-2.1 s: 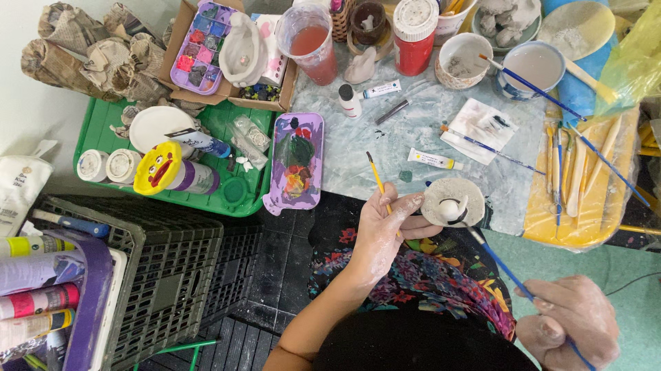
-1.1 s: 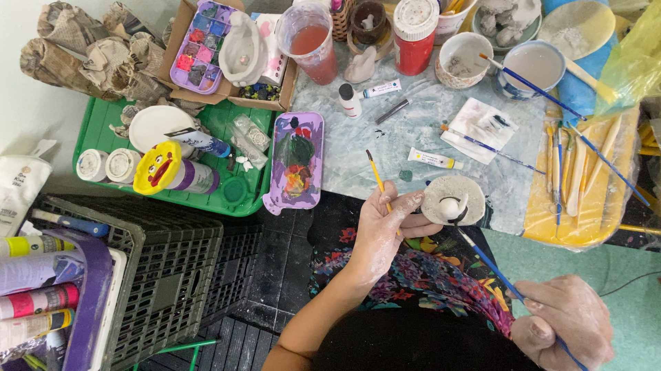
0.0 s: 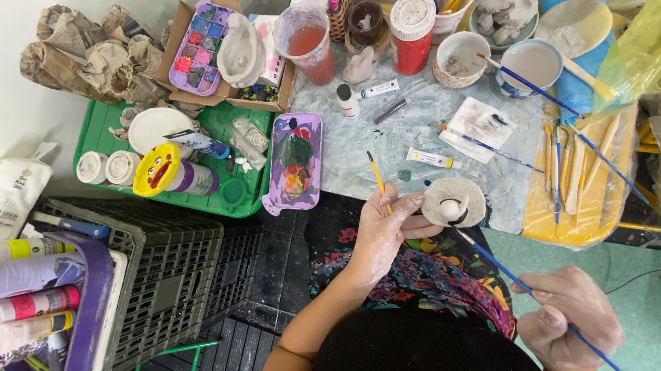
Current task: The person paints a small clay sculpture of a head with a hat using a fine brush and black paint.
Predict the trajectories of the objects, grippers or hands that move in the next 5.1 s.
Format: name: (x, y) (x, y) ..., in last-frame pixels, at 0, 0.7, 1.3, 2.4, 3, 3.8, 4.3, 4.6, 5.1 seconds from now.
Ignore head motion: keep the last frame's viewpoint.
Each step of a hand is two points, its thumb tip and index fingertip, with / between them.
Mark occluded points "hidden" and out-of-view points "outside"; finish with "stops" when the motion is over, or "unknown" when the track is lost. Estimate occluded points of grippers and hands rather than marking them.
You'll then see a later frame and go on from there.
small white clay sculpture with hat: (453, 202) (452, 201) (451, 200) (453, 199) (452, 202) (462, 220) (464, 247) (467, 261) (473, 258)
long blue fine paintbrush: (536, 298) (531, 295) (534, 291) (536, 295) (627, 286) (555, 193) (519, 190) (513, 193) (614, 168)
short yellow paintbrush: (384, 195) (383, 195) (382, 195) (383, 196) (382, 198) (387, 195) (423, 213) (431, 222) (423, 215)
left hand: (413, 199)/(395, 203) (412, 199)/(395, 202) (412, 197)/(396, 202) (412, 199)/(396, 204) (412, 200)/(393, 206) (420, 212)/(402, 213) (431, 215)/(444, 221) (426, 250)/(427, 238) (435, 259)/(438, 244)
right hand: (548, 293)/(542, 298) (541, 294)/(534, 295) (562, 285)/(539, 290) (550, 293)/(530, 290) (609, 317)/(578, 269) (471, 245)/(534, 231) (483, 269)/(537, 234) (493, 280)/(539, 237) outside/(624, 220)

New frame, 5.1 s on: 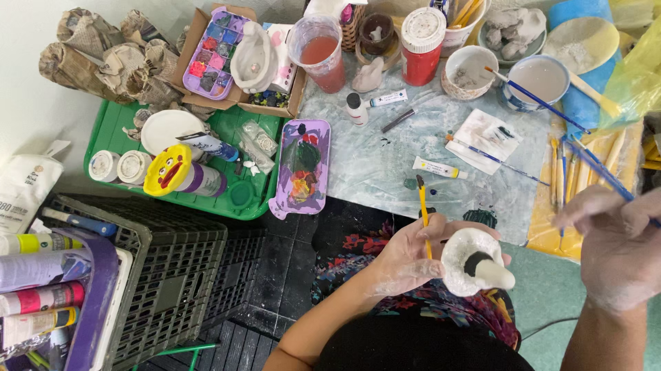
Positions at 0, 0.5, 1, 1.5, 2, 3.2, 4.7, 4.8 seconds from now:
small white clay sculpture with hat: (474, 263) (466, 291) (465, 298) (463, 295) (463, 299) (454, 263) (431, 218) (431, 219)
long blue fine paintbrush: (609, 179) (519, 214) (513, 209) (521, 225) (521, 212) (544, 211) (557, 288) (549, 285)
short yellow paintbrush: (426, 221) (432, 231) (433, 233) (432, 232) (433, 233) (419, 217) (400, 203) (399, 203)
left hand: (436, 263)/(440, 249) (420, 280)/(425, 267) (424, 287)/(419, 272) (420, 284)/(418, 270) (423, 288)/(418, 273) (414, 258)/(434, 247) (398, 213)/(442, 192) (397, 214)/(443, 193)
right hand: outside/(620, 230) (550, 212)/(553, 230) (526, 208)/(538, 223) (533, 223)/(549, 235) (529, 210)/(548, 222) (553, 219)/(572, 227) (601, 301)/(568, 287) (585, 302)/(562, 286)

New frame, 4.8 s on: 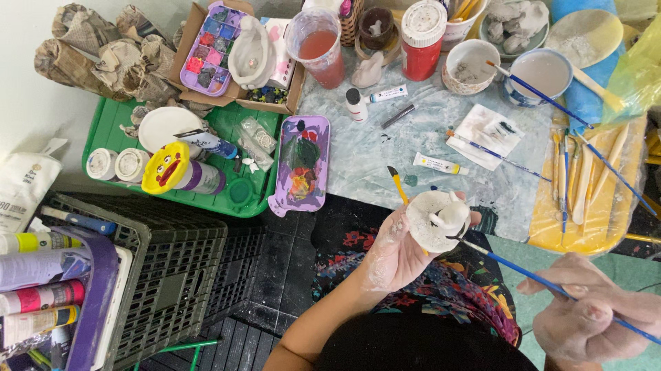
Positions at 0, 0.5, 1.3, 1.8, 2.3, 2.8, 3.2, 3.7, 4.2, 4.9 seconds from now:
long blue fine paintbrush: (558, 290) (547, 304) (563, 304) (556, 298) (569, 302) (552, 304) (554, 308) (569, 307) (565, 294) (583, 294)
left hand: (403, 213)/(449, 193) (404, 213)/(452, 194) (405, 215)/(449, 196) (405, 219)/(448, 195) (405, 215)/(449, 194) (404, 213)/(452, 196) (404, 214)/(451, 197) (403, 219)/(452, 199) (404, 222)/(462, 213) (399, 218)/(458, 209)
right hand: (596, 310)/(570, 291) (558, 302)/(542, 329) (601, 315)/(565, 314) (591, 318)/(582, 291) (608, 315)/(600, 292) (559, 300)/(546, 308) (565, 315)/(562, 309) (608, 331)/(576, 302) (609, 307)/(605, 286) (649, 304)/(586, 305)

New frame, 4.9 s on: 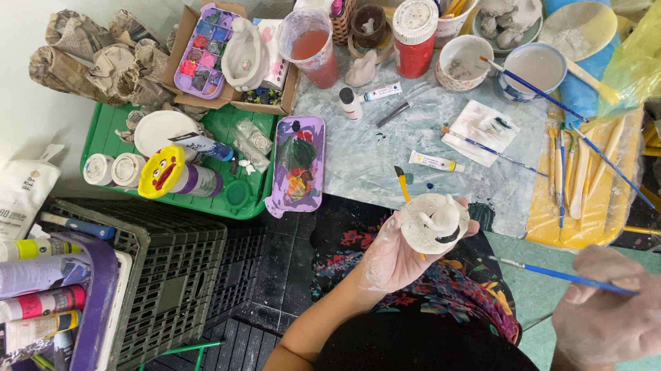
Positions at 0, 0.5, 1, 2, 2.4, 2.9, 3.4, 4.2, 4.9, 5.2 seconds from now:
small white clay sculpture with hat: (434, 223) (434, 226) (434, 225) (435, 229) (434, 230) (432, 233) (433, 233) (478, 249) (479, 262) (476, 260)
long blue fine paintbrush: (584, 281) (559, 248) (569, 258) (563, 296) (566, 299) (564, 295) (565, 314) (536, 219) (496, 150) (501, 158)
short yellow paintbrush: (407, 200) (409, 201) (409, 200) (411, 200) (411, 202) (410, 203) (410, 203) (417, 233) stops
left hand: (393, 213)/(454, 201) (395, 214)/(456, 202) (393, 213)/(457, 206) (393, 212)/(461, 213) (392, 214)/(461, 213) (391, 217)/(459, 216) (390, 216)/(461, 217) (465, 273)/(460, 223) (452, 277)/(427, 248) (450, 277)/(429, 249)
right hand: (650, 289)/(588, 292) (617, 245)/(583, 260) (617, 266)/(591, 255) (627, 336)/(620, 294) (628, 329)/(610, 290) (609, 324)/(567, 311) (597, 309)/(556, 314) (576, 208)/(547, 232) (505, 133)/(504, 146) (527, 134)/(523, 152)

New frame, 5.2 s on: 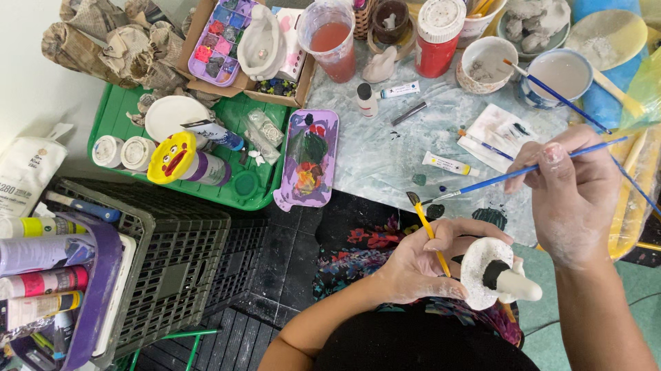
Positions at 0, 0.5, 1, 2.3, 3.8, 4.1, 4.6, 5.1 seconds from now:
small white clay sculpture with hat: (494, 274) (497, 279) (496, 286) (498, 266) (502, 283) (503, 291) stops
long blue fine paintbrush: (525, 171) (538, 165) (520, 171) (532, 226) (563, 178) (521, 181) (495, 190) (572, 145)
short yellow paintbrush: (433, 239) (436, 241) (438, 242) (437, 234) (442, 241) stops
left hand: (466, 290)/(444, 258) (463, 292)/(447, 261) (461, 296)/(442, 268) (473, 277)/(458, 247) (470, 292)/(451, 265) (467, 299)/(462, 271) (468, 300)/(487, 245) (471, 301)/(451, 267)
right hand: (554, 149)/(548, 167) (562, 152)/(554, 161) (544, 153)/(534, 173) (532, 224)/(537, 225) (597, 174)/(573, 186) (491, 206)/(530, 207) (445, 230)/(463, 215) (618, 172)/(583, 188)

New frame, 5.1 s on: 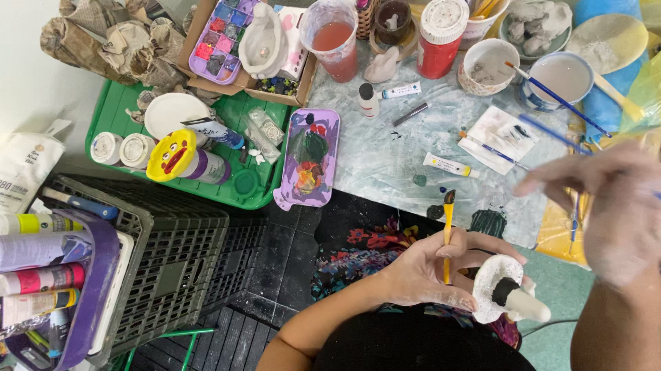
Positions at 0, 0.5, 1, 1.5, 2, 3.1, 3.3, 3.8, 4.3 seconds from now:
small white clay sculpture with hat: (504, 291) (506, 293) (506, 293) (494, 270) (451, 219) (449, 219) (449, 219) (445, 216) (444, 216)
long blue fine paintbrush: (573, 145) (565, 233) (566, 230) (578, 225) (557, 312) (537, 300) (540, 300) (564, 294) (529, 298)
short yellow paintbrush: (447, 238) (450, 239) (450, 240) (436, 227) (394, 209) stops
left hand: (472, 300)/(451, 266) (474, 304)/(446, 267) (474, 301)/(441, 268) (470, 286)/(442, 259) (435, 245)/(407, 218) (432, 243)/(406, 216) stops
right hand: (620, 173)/(584, 188) (602, 244)/(597, 227) (605, 241)/(593, 236) (629, 249)/(605, 250) (577, 343)/(562, 306) (555, 292)/(550, 312) (565, 297)/(570, 301) (627, 327)/(607, 290) (530, 302)/(535, 297)

